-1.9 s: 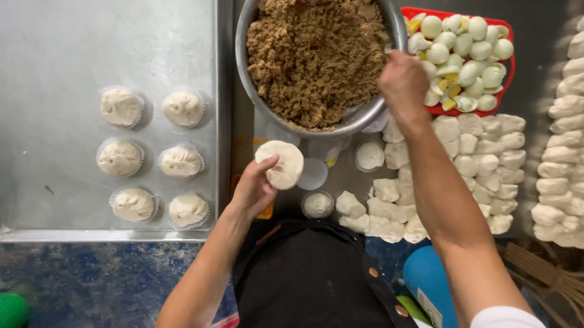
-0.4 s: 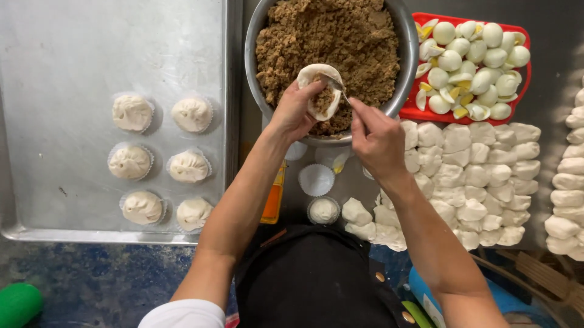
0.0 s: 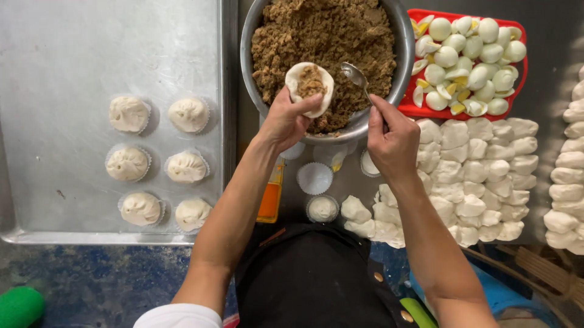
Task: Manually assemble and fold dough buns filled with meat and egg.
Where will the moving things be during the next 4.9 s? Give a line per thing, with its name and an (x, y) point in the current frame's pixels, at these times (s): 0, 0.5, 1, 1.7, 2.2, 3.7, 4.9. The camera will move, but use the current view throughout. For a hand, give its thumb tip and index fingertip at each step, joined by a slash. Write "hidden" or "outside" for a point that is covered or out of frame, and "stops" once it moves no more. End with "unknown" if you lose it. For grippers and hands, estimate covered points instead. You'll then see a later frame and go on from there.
dough wrapper made into a filled bun: (309, 89) (313, 97) (313, 100) (294, 131) (303, 148) (319, 160) (329, 168)
metal spoon: (360, 82) (333, 92) (355, 82) stops
boiled egg wedge: (339, 161) (339, 161) (339, 161) (339, 161) (339, 161) (353, 162) (334, 169)
egg yolk piece: hidden hidden hidden hidden (351, 171) (330, 152) (341, 155)
left hand: (319, 97)/(315, 76) (316, 89)/(318, 80) (305, 81)/(319, 80) (290, 119)/(300, 116) (296, 135)/(308, 130) (314, 151)/(328, 144) (332, 169)/(339, 153)
right hand: (373, 109)/(373, 95) (348, 120)/(345, 102) (366, 100)/(365, 86) (337, 152)/(339, 148) (349, 169)/(354, 157) (363, 164)/(363, 150) (345, 170)/(348, 160)

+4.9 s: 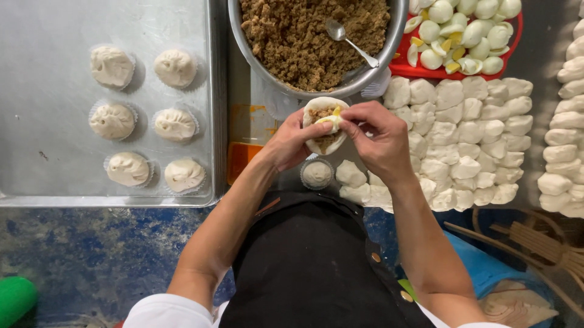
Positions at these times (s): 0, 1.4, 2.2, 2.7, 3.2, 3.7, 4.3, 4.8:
dough wrapper made into a filled bun: (325, 125) (315, 119) (312, 89) (316, 102) (203, 123) (207, 121) (290, 113) (301, 109)
boiled egg wedge: (330, 123) (309, 110) (311, 85) (314, 97) (197, 119) (203, 118) (292, 111) (304, 110)
egg yolk piece: (337, 112) hidden (311, 71) (315, 86) (193, 108) (200, 104) (290, 94) (300, 96)
left hand: (328, 125)/(335, 111) (319, 119)/(327, 100) (313, 88)/(314, 76) (316, 99)/(316, 86) (201, 121)/(198, 107) (202, 122)/(203, 103) (287, 110)/(296, 92) (301, 111)/(302, 92)
right hand: (341, 124)/(344, 114) (321, 106)/(318, 95) (328, 122)/(334, 108) (336, 121)/(342, 117) (238, 85)/(234, 61) (238, 85)/(241, 83) (309, 119)/(308, 108) (325, 126)/(331, 120)

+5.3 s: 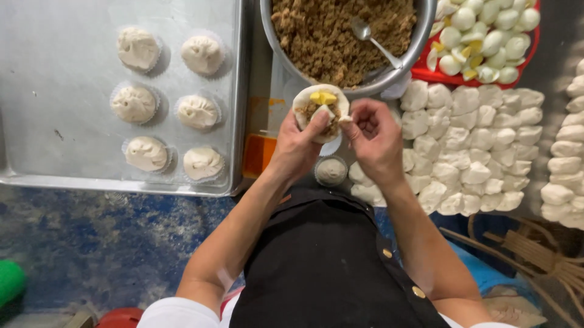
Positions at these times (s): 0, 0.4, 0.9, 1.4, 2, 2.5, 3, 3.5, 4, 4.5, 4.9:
dough wrapper made into a filled bun: (321, 113) (327, 123) (338, 137) (339, 139) (331, 127) (337, 127) (346, 138) (370, 168) (389, 180) (388, 196) (337, 180)
egg yolk piece: (323, 97) (335, 109) (337, 131) hidden hidden hidden hidden hidden hidden hidden hidden
left hand: (321, 113)/(324, 97) (330, 120)/(333, 104) (336, 136)/(347, 120) (341, 134)/(358, 121) (323, 125)/(327, 103) (325, 127)/(333, 104) (320, 129)/(341, 108) (356, 170)/(374, 146) (372, 173)/(385, 162) (390, 178)/(404, 158) (334, 152)/(344, 131)
right hand: (344, 120)/(350, 110) (347, 126)/(354, 121) (353, 139)/(360, 121) (350, 142)/(353, 128) (344, 139)/(346, 121) (345, 141)/(349, 124) (360, 143)/(360, 137) (382, 170)/(390, 153) (400, 182)/(408, 169) (397, 193)/(406, 181) (347, 185)/(351, 168)

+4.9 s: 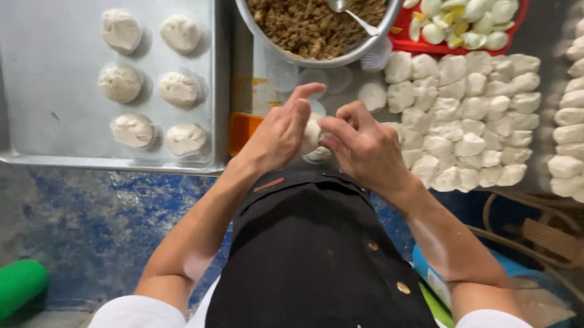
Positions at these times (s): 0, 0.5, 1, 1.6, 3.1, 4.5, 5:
dough wrapper made into a filled bun: (312, 134) (306, 137) (307, 139) (294, 112) (78, 98) (89, 83) (89, 83)
pleated bun in paper liner: (309, 130) (309, 130) (309, 130) (309, 130) (68, 135) (109, 131) (109, 131)
pleated bun in paper liner: (371, 96) (371, 96) (371, 96) (371, 96) (128, 85) (151, 36) (89, 36)
white paper liner: (302, 109) (302, 109) (302, 109) (302, 109) (108, 94) (89, 86) (89, 86)
left hand: (302, 101)/(318, 88) (304, 114)/(314, 122) (291, 112)/(304, 111) (271, 98)/(288, 100) (112, 124)/(117, 124) (309, 227)/(311, 201) (273, 268)/(278, 235)
right hand: (322, 139)/(324, 121) (314, 145)/(315, 137) (301, 154)/(307, 114) (299, 124)/(291, 104) (102, 109)/(82, 57) (157, 60)/(149, 11) (194, 87)/(185, 64)

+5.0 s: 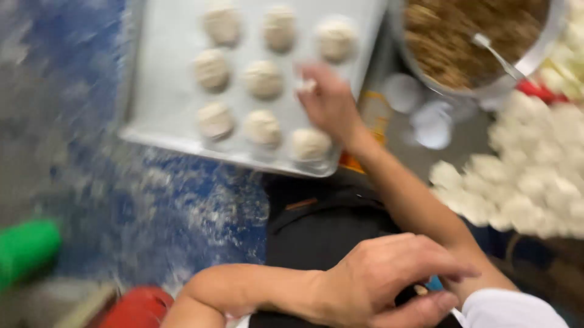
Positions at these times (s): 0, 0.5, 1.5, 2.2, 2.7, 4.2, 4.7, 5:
metal spoon: (496, 56) (496, 56) (496, 56) (496, 56) (496, 56) (426, 35) (428, 32) (456, 17)
white dough piece: (445, 176) (475, 187) outside outside (523, 138) (403, 53) (420, 36) (437, 22)
left hand: (448, 306)/(458, 272) outside (535, 129)/(525, 97) (420, 60)/(433, 58) (463, 112)/(468, 117) (381, 79)/(379, 71) (390, 54)/(391, 54) (400, 25)/(410, 30)
right hand: (300, 94)/(300, 70) (452, 188)/(467, 174) (485, 147)/(565, 82) (510, 173)/(528, 167) (575, 162)/(580, 142) (434, 33)/(427, 36) (436, 34)/(428, 37) (465, 31)/(456, 27)

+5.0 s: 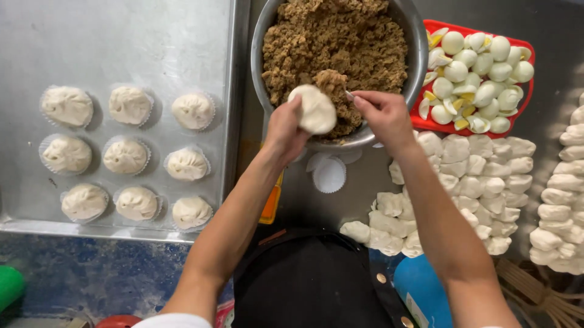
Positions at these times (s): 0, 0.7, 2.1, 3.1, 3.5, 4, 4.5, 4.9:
metal spoon: (343, 90) (332, 97) (364, 104) stops
white dough piece: (313, 109) (288, 114) (313, 118) (333, 166) (332, 190) (344, 184) (348, 191) (349, 206)
boiled egg piece: hidden hidden hidden (361, 184) (361, 187) (373, 193) (351, 193) (344, 203)
boiled egg wedge: hidden hidden hidden (384, 189) (382, 199) (402, 196) stops
left hand: (297, 96)/(312, 95) (286, 109)/(291, 97) (313, 113)/(318, 100) (334, 165)/(341, 152) (336, 185)/(341, 177) (350, 179)/(353, 171) (355, 195)/(358, 179) (352, 209)/(359, 189)
right hand: (355, 102)/(349, 96) (339, 101)/(333, 97) (440, 93)/(448, 83) (349, 188)/(362, 177) (359, 188)/(363, 178) (370, 197)/(373, 181) (363, 209)/(365, 200) (368, 213)/(369, 205)

